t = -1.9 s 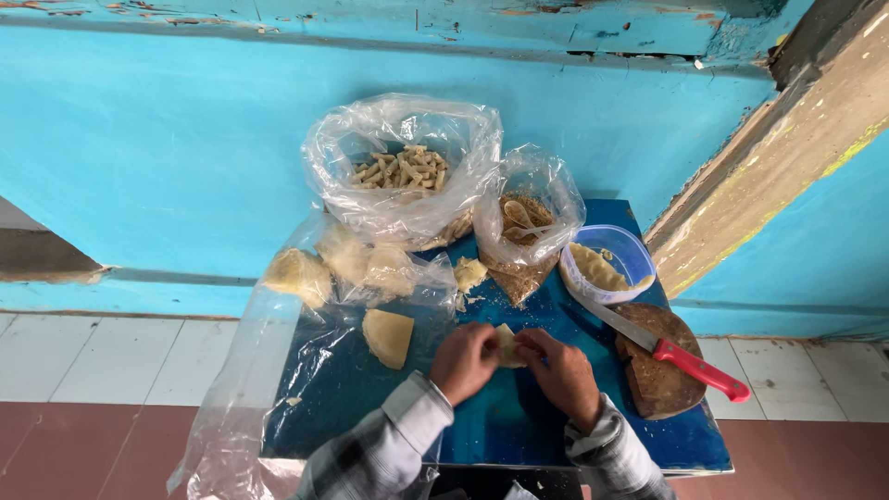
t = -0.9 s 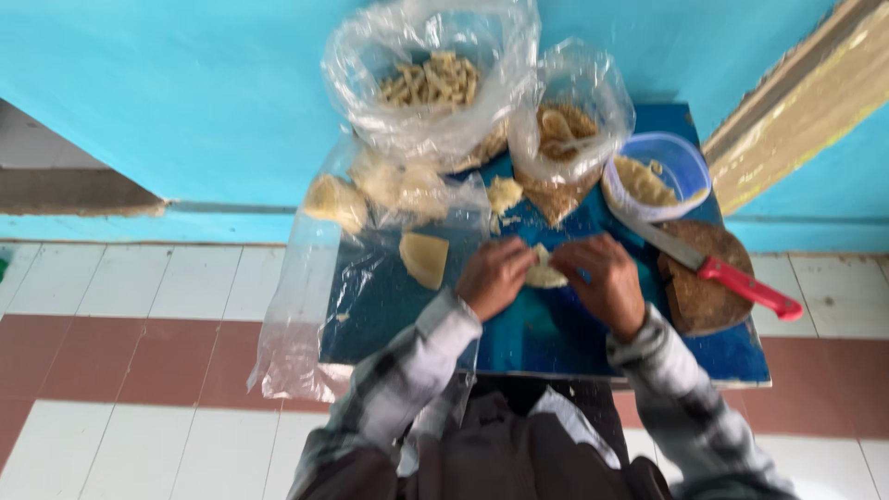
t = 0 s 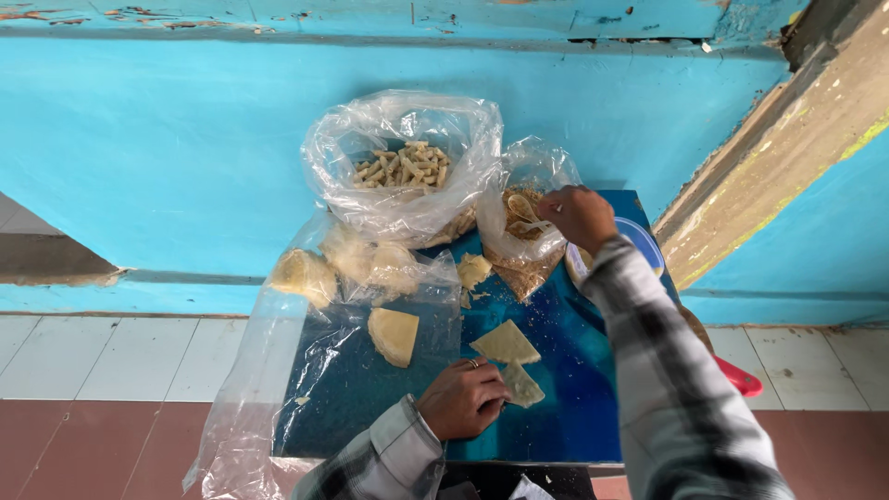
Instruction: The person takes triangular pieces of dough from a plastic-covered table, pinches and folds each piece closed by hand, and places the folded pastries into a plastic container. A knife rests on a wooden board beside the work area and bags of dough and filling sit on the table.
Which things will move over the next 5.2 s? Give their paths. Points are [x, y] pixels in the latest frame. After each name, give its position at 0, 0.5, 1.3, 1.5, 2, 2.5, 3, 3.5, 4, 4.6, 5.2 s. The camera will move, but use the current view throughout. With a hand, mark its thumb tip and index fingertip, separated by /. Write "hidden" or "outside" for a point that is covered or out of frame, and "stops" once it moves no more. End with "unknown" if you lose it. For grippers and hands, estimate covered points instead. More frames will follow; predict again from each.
small clear plastic spoon: [528, 226] [514, 226] [541, 313] [524, 375] [525, 386] [523, 382] [530, 350] hidden hidden hidden hidden
left hand: [500, 404]/[504, 404] [500, 403]/[504, 403] [499, 398]/[499, 398] [499, 391]/[495, 388] [505, 390]/[497, 364] [487, 380]/[483, 369] [485, 385]/[474, 377] [483, 389]/[471, 385] [496, 392]/[489, 377] [498, 404]/[503, 391] [508, 398]/[505, 392]
right hand: [541, 209]/[544, 209] [518, 222]/[519, 221] [568, 309]/[562, 306] [552, 376]/[552, 368] [541, 391]/[538, 382] [542, 384]/[539, 376] [555, 357]/[549, 349] [547, 246]/[557, 235] [528, 395]/[534, 386] [513, 408]/[519, 386] [519, 400]/[523, 390]

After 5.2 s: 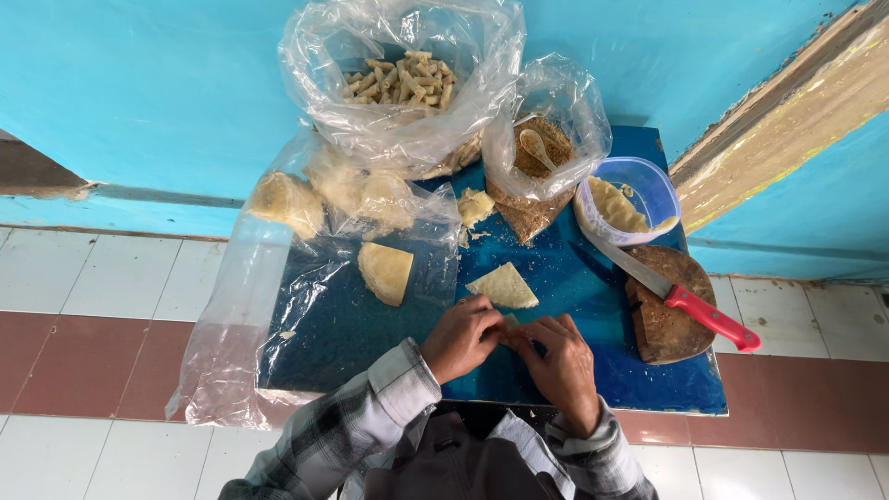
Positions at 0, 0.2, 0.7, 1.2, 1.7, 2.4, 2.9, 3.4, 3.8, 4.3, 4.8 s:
thin triangular dough wrapper: [508, 326] [508, 330] [512, 332] [512, 327] [511, 323] [512, 315] [509, 297] [494, 153] hidden hidden hidden
layered triangular dough wrapper: [503, 286] [503, 286] [503, 286] [503, 286] [503, 286] [503, 286] [503, 286] [503, 286] [492, 280] [522, 274] [508, 282]
left hand: [499, 337]/[497, 332] [502, 336]/[498, 327] [503, 343]/[502, 339] [506, 335]/[503, 327] [510, 329]/[502, 323] [510, 320]/[509, 312] [506, 289]/[508, 299] [489, 295]/[484, 284] [473, 281]/[470, 279] [489, 294]/[489, 292] [488, 289]/[486, 289]
right hand: [512, 341]/[516, 332] [512, 337]/[517, 328] [512, 340]/[520, 329] [515, 338]/[518, 331] [518, 335]/[519, 326] [522, 328]/[522, 309] [522, 290]/[517, 274] [497, 192]/[494, 178] [499, 290]/[508, 284] [551, 247]/[545, 248] [516, 302]/[519, 302]

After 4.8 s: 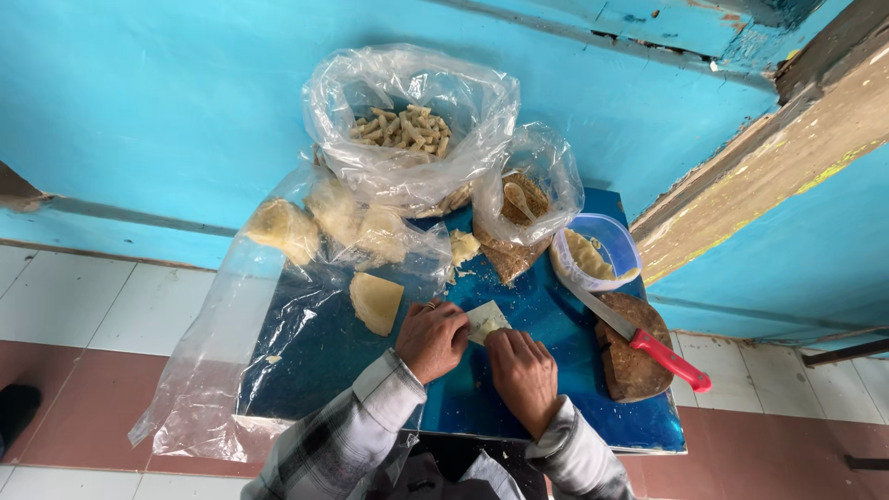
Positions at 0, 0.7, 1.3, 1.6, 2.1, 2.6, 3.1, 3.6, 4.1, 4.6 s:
layered triangular dough wrapper: [486, 322] [489, 339] stops
left hand: [464, 330]/[462, 330] [461, 350]/[452, 347] [463, 348]/[456, 344] [461, 347]/[454, 346] [461, 349]/[453, 345] [461, 350]/[454, 347] [460, 348]/[453, 346] [461, 350]/[454, 347] [461, 356]/[469, 347] [463, 357]/[469, 348]
right hand: [491, 343]/[494, 343] [566, 296]/[583, 268] [574, 289]/[584, 281] [573, 286]/[578, 268] [598, 282]/[599, 261] [572, 287]/[580, 273] [578, 284]/[581, 268] [523, 352]/[490, 325] [527, 335]/[500, 317] [543, 310]/[514, 296]

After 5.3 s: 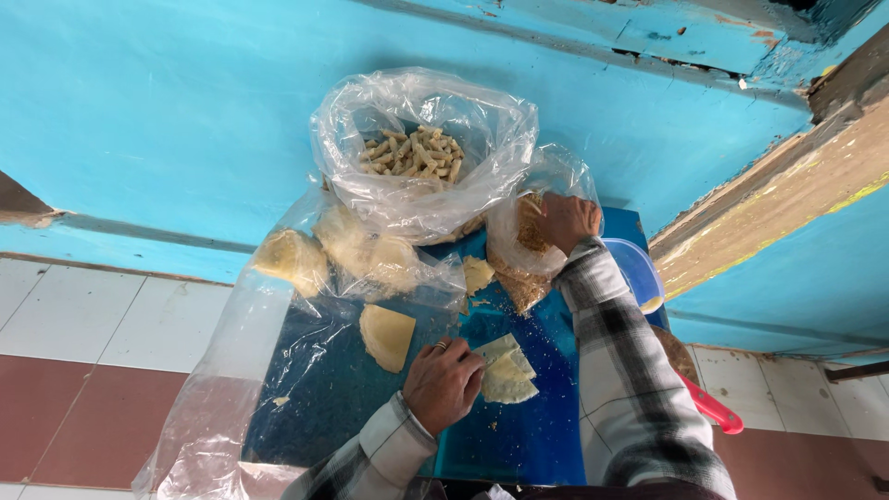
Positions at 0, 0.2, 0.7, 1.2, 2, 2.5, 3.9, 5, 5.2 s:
small translucent plastic spoon: [532, 210] [534, 205] [524, 222] [551, 217] [524, 227] [553, 218] [508, 370] [509, 376] [508, 381]
left hand: [480, 375]/[478, 369] [481, 372]/[479, 367] [479, 363]/[475, 362] [476, 365]/[473, 363] [475, 365]/[471, 362] [476, 365]/[473, 362] [494, 384]/[492, 339] [485, 396]/[489, 359] [479, 396]/[484, 366]
right hand: [537, 211]/[545, 210] [547, 196]/[543, 200] [525, 225]/[525, 223] [566, 219]/[567, 214] [530, 221]/[523, 225] [571, 217]/[571, 214] [532, 378]/[519, 359] [545, 399]/[522, 373] [548, 398]/[527, 373]

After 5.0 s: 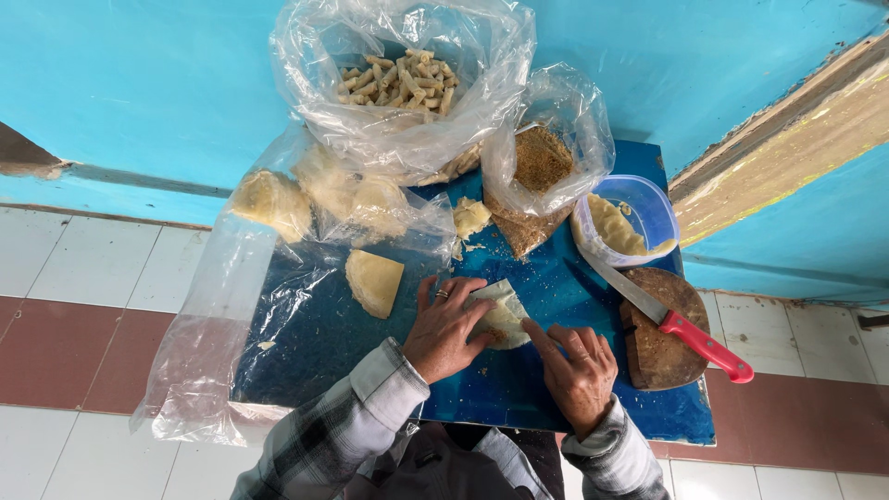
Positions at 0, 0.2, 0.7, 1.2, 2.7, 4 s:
small translucent plastic spoon: [511, 322] [510, 327] [583, 165] [556, 160] [560, 165] [511, 318]
left hand: [488, 341]/[492, 305] [482, 341]/[487, 312] [477, 312]/[477, 305] [481, 310]/[479, 307] [483, 311]/[480, 308] [490, 334]/[489, 300]
right hand: [548, 345]/[524, 319] [551, 344]/[529, 319] [616, 178]/[608, 172] [581, 148]/[579, 147] [583, 159]/[583, 155] [547, 321]/[536, 308]

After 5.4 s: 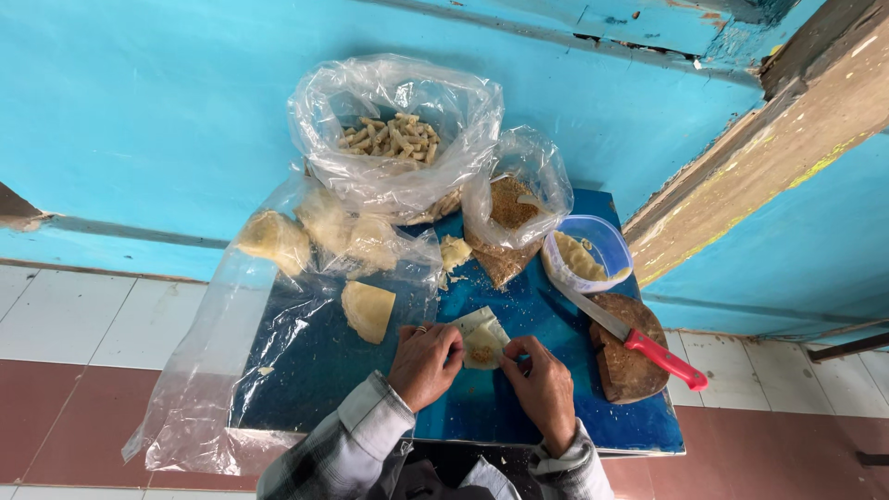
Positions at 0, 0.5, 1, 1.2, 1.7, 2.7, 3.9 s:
left hand: [462, 353]/[455, 348] [472, 378]/[474, 352] [472, 378]/[476, 363] [473, 373]/[477, 361] [474, 374]/[476, 363] [473, 351]/[471, 346] [477, 347]/[473, 344]
right hand: [502, 359]/[510, 351] [501, 375]/[515, 350] [500, 370]/[511, 361] [499, 365]/[510, 356] [503, 362]/[510, 357] [486, 349]/[491, 340] [484, 343]/[491, 334]

